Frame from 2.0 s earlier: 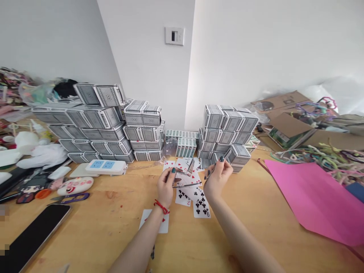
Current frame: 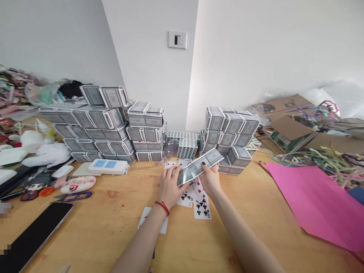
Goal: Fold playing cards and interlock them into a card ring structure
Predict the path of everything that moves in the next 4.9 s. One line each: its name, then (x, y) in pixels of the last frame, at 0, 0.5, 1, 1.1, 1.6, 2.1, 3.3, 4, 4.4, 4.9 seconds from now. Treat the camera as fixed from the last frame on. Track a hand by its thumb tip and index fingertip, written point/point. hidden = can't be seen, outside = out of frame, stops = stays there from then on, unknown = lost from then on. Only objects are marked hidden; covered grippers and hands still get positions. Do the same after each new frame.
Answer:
chain of interlocked folded cards: (198, 166) (195, 165) (194, 167) (194, 166) (192, 167) (186, 167) (178, 183) (179, 190) (186, 189) (194, 186)
left hand: (188, 183)/(184, 166) (184, 180)/(179, 167) (185, 181)/(181, 168) (185, 181)/(181, 168) (183, 181)/(181, 165) (179, 174)/(179, 164) (161, 167)/(163, 167) (159, 170)/(162, 169) (169, 170)/(171, 164) (174, 171)/(174, 166)
right hand: (202, 163)/(208, 162) (196, 165)/(199, 166) (194, 167)/(195, 168) (193, 167)/(194, 168) (191, 167)/(191, 170) (193, 165)/(188, 172) (197, 178)/(191, 167) (191, 188)/(187, 190) (204, 182)/(196, 179) (175, 201)/(179, 201)

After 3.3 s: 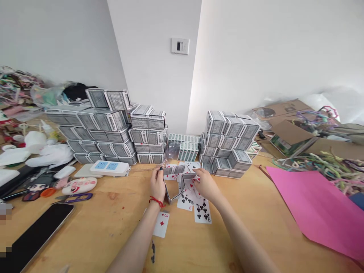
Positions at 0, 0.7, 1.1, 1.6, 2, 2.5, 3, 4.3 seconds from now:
chain of interlocked folded cards: (179, 186) (180, 192) (187, 192) (195, 188) (196, 186) (186, 198) (186, 200) (184, 201)
left hand: (162, 169)/(165, 169) (160, 172)/(163, 171) (170, 172)/(172, 166) (174, 173)/(175, 168) (174, 174)/(175, 172) (165, 170)/(169, 173) (181, 178)/(180, 171) (179, 177)/(178, 174)
right hand: (198, 180)/(192, 170) (192, 191)/(188, 193) (205, 185)/(196, 182) (176, 204)/(180, 204) (179, 201)/(182, 202) (198, 179)/(194, 172) (193, 185)/(186, 187) (189, 184)/(187, 186)

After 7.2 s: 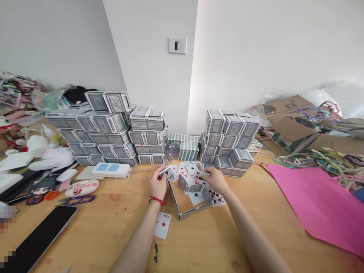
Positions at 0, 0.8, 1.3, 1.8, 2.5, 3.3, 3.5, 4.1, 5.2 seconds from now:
red diamond playing card: (202, 174) (176, 171) (167, 166) (166, 175) (168, 174) (171, 174) (170, 175) (172, 175) (173, 177)
left hand: (165, 174)/(165, 166) (172, 174)/(173, 174) (166, 170)/(167, 168) (172, 175)/(172, 170) (171, 173)/(171, 168) (173, 177)/(175, 172) (173, 177)/(175, 173) (172, 178)/(176, 176) (173, 177)/(177, 174)
right hand: (203, 177)/(203, 177) (187, 179)/(187, 171) (191, 191)/(190, 194) (201, 181)/(197, 183) (202, 179)/(198, 181) (203, 178)/(199, 182) (203, 178)/(198, 181) (203, 179)/(196, 180) (203, 180)/(198, 183)

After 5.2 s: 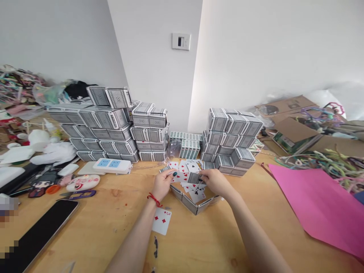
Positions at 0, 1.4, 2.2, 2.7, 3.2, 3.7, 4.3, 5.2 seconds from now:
chain of interlocked folded cards: (195, 196) (194, 201) (197, 200) (196, 205) (194, 207) (196, 207) stops
red diamond playing card: (173, 174) (178, 178) (178, 179) (179, 178) (179, 178) (182, 180) (181, 179) (185, 178)
left hand: (173, 174)/(178, 171) (178, 176)/(180, 174) (178, 178)/(182, 176) (184, 186)/(182, 176) (185, 185)/(181, 177) (185, 185)/(184, 178) (176, 179)/(183, 179) (182, 180)/(186, 176)
right hand: (204, 178)/(199, 181) (200, 179)/(196, 185) (213, 185)/(206, 180) (207, 187)/(199, 187) (201, 190)/(199, 176) (202, 191)/(206, 172) (202, 188)/(199, 195) (193, 184)/(193, 186)

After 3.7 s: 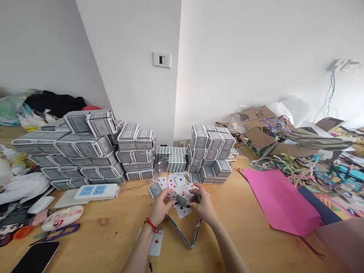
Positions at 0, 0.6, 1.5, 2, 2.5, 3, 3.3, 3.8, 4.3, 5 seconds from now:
chain of interlocked folded cards: (187, 221) (186, 225) (187, 224) (191, 227) (193, 230) (203, 239) (205, 242) (205, 240) (206, 242) (206, 243)
red diamond playing card: (172, 196) (171, 196) (175, 194) (175, 195) (177, 198) (180, 198) (181, 197) (181, 197) (184, 197) hidden
folded gray-backed playing card: (155, 190) (155, 190) (155, 190) (155, 190) (155, 190) (155, 190) (155, 190) (155, 190) (156, 189) (159, 199)
left hand: (175, 201)/(174, 194) (167, 197)/(173, 195) (172, 197)/(176, 192) (170, 191)/(177, 195) (176, 198)/(181, 195) (180, 193)/(182, 192) (181, 196)/(184, 195) (177, 198)/(178, 204) (164, 195)/(162, 186) (162, 205)/(156, 189)
right hand: (191, 204)/(193, 185) (190, 202)/(188, 209) (183, 199)/(183, 201) (187, 194)/(185, 198) (186, 196)/(184, 201) (188, 201)/(182, 200) (186, 197)/(185, 200) (187, 197)/(185, 200) (184, 210)/(183, 194) (182, 201)/(179, 198)

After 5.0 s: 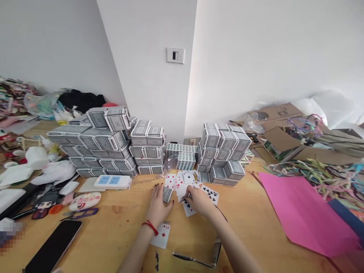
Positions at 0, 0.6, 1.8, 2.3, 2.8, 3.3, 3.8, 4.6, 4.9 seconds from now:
chain of interlocked folded cards: (212, 244) (214, 235) (214, 236) (213, 237) (213, 237) (212, 239) (211, 238) (207, 246) (207, 240)
folded gray-backed playing card: (167, 195) (175, 204) (175, 197) (177, 194) (177, 194) (180, 197) (180, 199) (181, 201) (177, 202)
left hand: (169, 200)/(165, 185) (175, 208)/(177, 198) (171, 197)/(177, 194) (173, 193)/(178, 191) (174, 192)/(178, 190) (178, 194)/(183, 193) (180, 202)/(183, 192) (180, 208)/(187, 197) (176, 210)/(184, 198)
right hand: (189, 199)/(187, 195) (186, 194)/(187, 194) (186, 187)/(187, 195) (184, 187)/(183, 197) (184, 189)/(184, 196) (184, 187)/(182, 192) (197, 202)/(197, 208) (189, 201)/(187, 203) (210, 213)/(211, 193)

